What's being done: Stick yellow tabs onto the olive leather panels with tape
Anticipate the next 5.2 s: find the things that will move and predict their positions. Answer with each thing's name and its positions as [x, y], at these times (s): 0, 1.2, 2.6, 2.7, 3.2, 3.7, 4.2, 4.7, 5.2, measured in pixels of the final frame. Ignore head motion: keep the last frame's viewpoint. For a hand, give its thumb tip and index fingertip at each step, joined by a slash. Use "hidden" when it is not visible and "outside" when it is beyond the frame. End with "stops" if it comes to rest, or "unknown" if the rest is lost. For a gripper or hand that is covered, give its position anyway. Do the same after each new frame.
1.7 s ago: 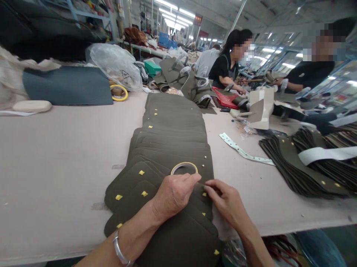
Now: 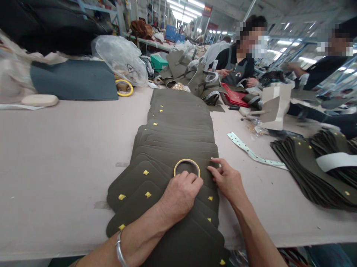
yellow tape roll: [187, 171] [191, 176] [189, 172] [188, 173] [186, 173] [187, 173] [194, 174] stops
left hand: [196, 186]/[199, 188] [203, 190]/[209, 175] [201, 188]/[202, 189] [200, 188]/[202, 188] [198, 187]/[200, 187] [202, 186]/[202, 188] [203, 189]/[212, 180] [203, 191]/[210, 184] [206, 191]/[205, 196]
right hand: [210, 167]/[211, 164] [211, 190]/[205, 188] [214, 190]/[212, 193] [213, 193]/[211, 196] [214, 190]/[214, 188] [210, 188]/[210, 195] [218, 189]/[213, 188] [215, 193]/[207, 194] [211, 186]/[208, 189]

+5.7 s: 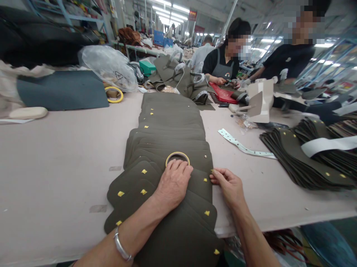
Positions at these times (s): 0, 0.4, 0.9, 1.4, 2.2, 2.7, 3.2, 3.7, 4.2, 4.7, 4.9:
yellow tape roll: [178, 162] [178, 161] [178, 161] [177, 162] [183, 167] [183, 168] [182, 164] [181, 164] [180, 165] [180, 165] [183, 166]
left hand: [188, 174]/[191, 172] [190, 176]/[191, 173] [189, 176]/[190, 174] [190, 174]/[191, 173] [194, 180]/[201, 166] [194, 180]/[197, 181] [193, 177]/[193, 180] [190, 178]/[191, 180] [190, 177]/[191, 179] [191, 176]/[192, 178] [192, 178]/[199, 174]
right hand: [214, 170]/[213, 171] [211, 175]/[211, 178] [209, 178]/[207, 179] [212, 180]/[209, 181] [206, 178]/[200, 173] [203, 181]/[199, 182] [210, 168]/[210, 170] [206, 166]/[205, 168] [209, 170]/[207, 171] [206, 179]/[205, 184] [207, 180]/[204, 181]

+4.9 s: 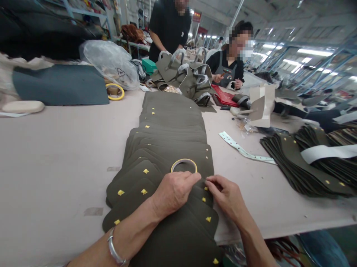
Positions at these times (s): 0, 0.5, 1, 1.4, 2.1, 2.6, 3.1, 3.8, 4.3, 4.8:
left hand: [193, 182]/[201, 177] [197, 185]/[202, 177] [200, 188]/[197, 192] [192, 183]/[192, 185] [192, 183]/[193, 185] [193, 180]/[193, 183] [194, 181]/[202, 177] [197, 183]/[199, 182] [198, 182]/[197, 185] [192, 180]/[193, 182]
right hand: [208, 184]/[205, 185] [204, 186]/[199, 187] [201, 181]/[201, 185] [213, 178]/[212, 181] [211, 176]/[212, 177] [209, 178]/[206, 181] [209, 180]/[206, 180] [205, 183]/[201, 185] [211, 172]/[210, 174] [209, 170]/[207, 173]

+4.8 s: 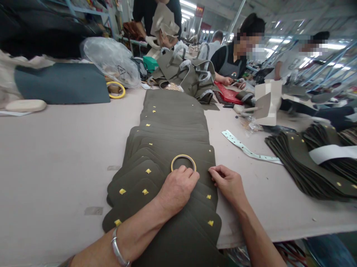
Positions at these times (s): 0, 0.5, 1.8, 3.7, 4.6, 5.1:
yellow tape roll: [184, 166] [183, 166] [178, 161] [205, 150] hidden hidden
left hand: [194, 180]/[194, 182] [193, 180]/[194, 182] [189, 173]/[192, 172] [208, 158]/[212, 154] unknown
right hand: [211, 170]/[209, 172] [213, 169]/[214, 167] [196, 176]/[192, 171] [227, 183]/[221, 181] unknown

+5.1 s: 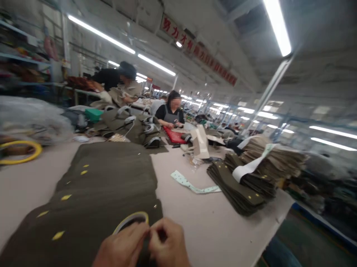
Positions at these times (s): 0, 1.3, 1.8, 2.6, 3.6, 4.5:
yellow tape roll: hidden [126, 228] [127, 229] [127, 229] hidden [133, 229]
right hand: [152, 232]/[151, 238] [160, 231]/[162, 236] [159, 233]/[161, 237] [163, 235]/[160, 239] [160, 233]/[156, 239] [157, 236]/[150, 242]

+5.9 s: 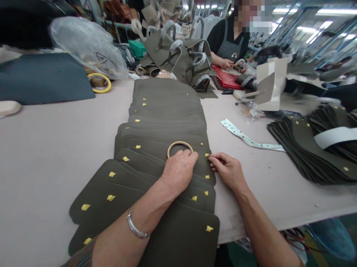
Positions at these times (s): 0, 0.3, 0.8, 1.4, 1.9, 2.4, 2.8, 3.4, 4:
yellow tape roll: [180, 152] [178, 152] [185, 152] [187, 152] [185, 153] [176, 150] [174, 151] [181, 151] [187, 153]
left hand: [192, 161]/[194, 163] [191, 160]/[191, 162] [198, 159]/[203, 156] [198, 163]/[202, 157] [197, 159]/[197, 163] [188, 159]/[190, 161] [188, 158]/[188, 160] [193, 160]/[197, 160] [199, 164]/[202, 158]
right hand: [210, 157]/[209, 159] [206, 155]/[203, 157] [210, 165]/[207, 165] [206, 162]/[201, 164] [203, 153]/[203, 156] [202, 151]/[202, 154] [204, 152]/[206, 152] [202, 151]/[200, 151] [204, 163]/[199, 163]

